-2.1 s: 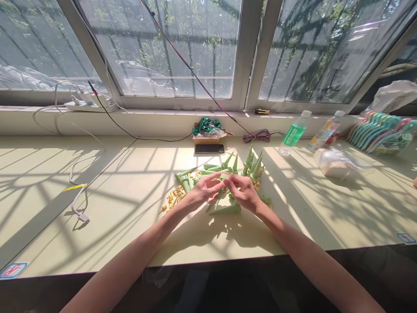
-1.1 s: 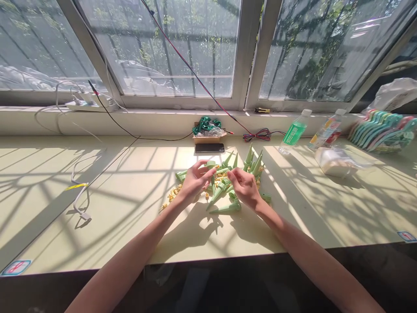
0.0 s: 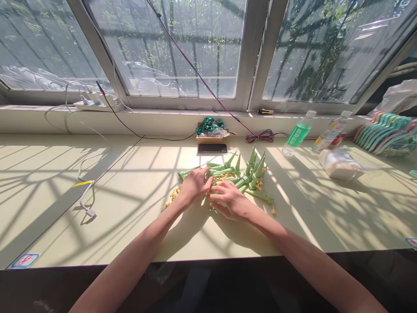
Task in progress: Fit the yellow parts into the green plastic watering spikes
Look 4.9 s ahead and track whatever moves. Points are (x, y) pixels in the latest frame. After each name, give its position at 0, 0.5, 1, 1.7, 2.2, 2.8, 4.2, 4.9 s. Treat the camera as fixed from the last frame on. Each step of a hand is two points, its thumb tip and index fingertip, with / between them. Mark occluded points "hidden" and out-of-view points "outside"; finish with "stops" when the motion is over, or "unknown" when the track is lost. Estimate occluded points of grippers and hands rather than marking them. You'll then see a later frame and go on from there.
left hand: (211, 178)/(211, 172) (212, 172)/(210, 170) (218, 172)/(216, 178) (222, 176)/(221, 181) (218, 173)/(215, 180) (214, 178)/(208, 179) (218, 172)/(212, 179) (218, 171)/(214, 180)
right hand: (213, 204)/(210, 204) (213, 202)/(209, 203) (222, 186)/(219, 182) (225, 182)/(222, 178) (227, 178)/(224, 179) (227, 179)/(224, 178) (225, 182)/(224, 182) (224, 183)/(222, 181)

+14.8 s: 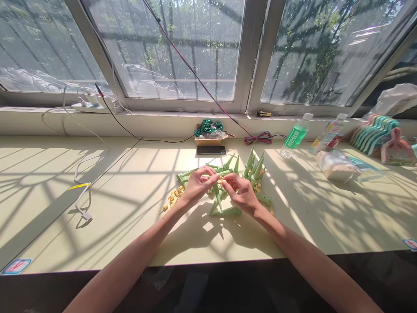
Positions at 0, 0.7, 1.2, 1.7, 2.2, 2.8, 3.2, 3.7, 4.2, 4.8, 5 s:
right hand: (223, 184)/(222, 184) (222, 183)/(225, 190) (222, 185)/(221, 185) (222, 184)/(226, 193) (223, 183)/(222, 184) (225, 180)/(228, 191) (224, 182)/(224, 186) (224, 183)/(222, 184) (223, 184)/(224, 189) (223, 182)/(226, 191) (223, 182)/(224, 187)

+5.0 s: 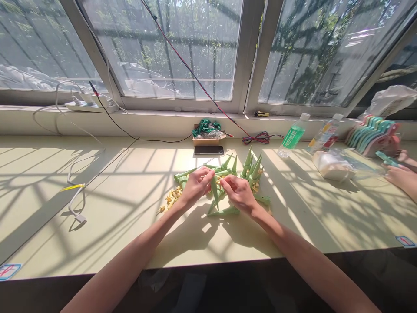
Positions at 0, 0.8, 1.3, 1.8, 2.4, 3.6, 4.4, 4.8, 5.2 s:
green plastic watering spike: (214, 190) (224, 192) (224, 193) (227, 195) (223, 189) (221, 181) (248, 154) (237, 160) (238, 145)
left hand: (217, 173)/(215, 182) (219, 175)/(213, 183) (218, 173)/(213, 180) (218, 174)/(212, 182) (218, 174)/(215, 179) (219, 173)/(216, 177) (220, 181)/(218, 187) (221, 183)/(219, 188) (222, 184)/(220, 189)
right hand: (221, 182)/(222, 187) (225, 178)/(227, 186) (225, 178)/(227, 186) (225, 179)/(226, 186) (228, 177)/(226, 184) (224, 191)/(224, 181) (239, 166)/(238, 166) (239, 156)/(239, 163) (240, 139)/(238, 146)

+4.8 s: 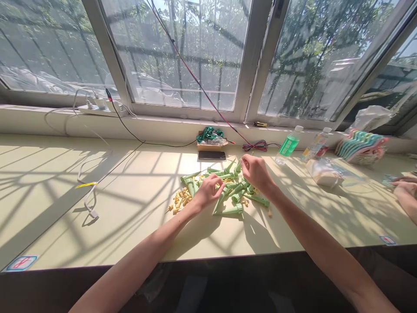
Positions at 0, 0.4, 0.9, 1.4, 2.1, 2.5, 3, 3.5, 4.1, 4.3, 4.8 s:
green plastic watering spike: (240, 164) (240, 151) (238, 165) (238, 171) (238, 173) hidden hidden hidden hidden hidden hidden
green plastic watering spike: (220, 201) (220, 201) (220, 201) (220, 201) (220, 201) (220, 201) (220, 201) (220, 201) (231, 186) stops
left hand: (225, 185)/(223, 190) (226, 186)/(223, 191) (226, 187)/(223, 192) (225, 187)/(223, 191) (225, 188)/(223, 192) (225, 188)/(224, 192) (226, 188)/(223, 193) (225, 186)/(223, 189) (229, 195)/(226, 191) stops
right hand: (242, 161)/(241, 167) (242, 146)/(241, 152) (240, 156)/(237, 159) (240, 162)/(238, 162) (239, 165)/(240, 166) (240, 168)/(237, 164) (237, 168)/(234, 163) (236, 160)/(230, 152) (240, 177)/(237, 174) (239, 180)/(236, 177) (237, 182)/(234, 183)

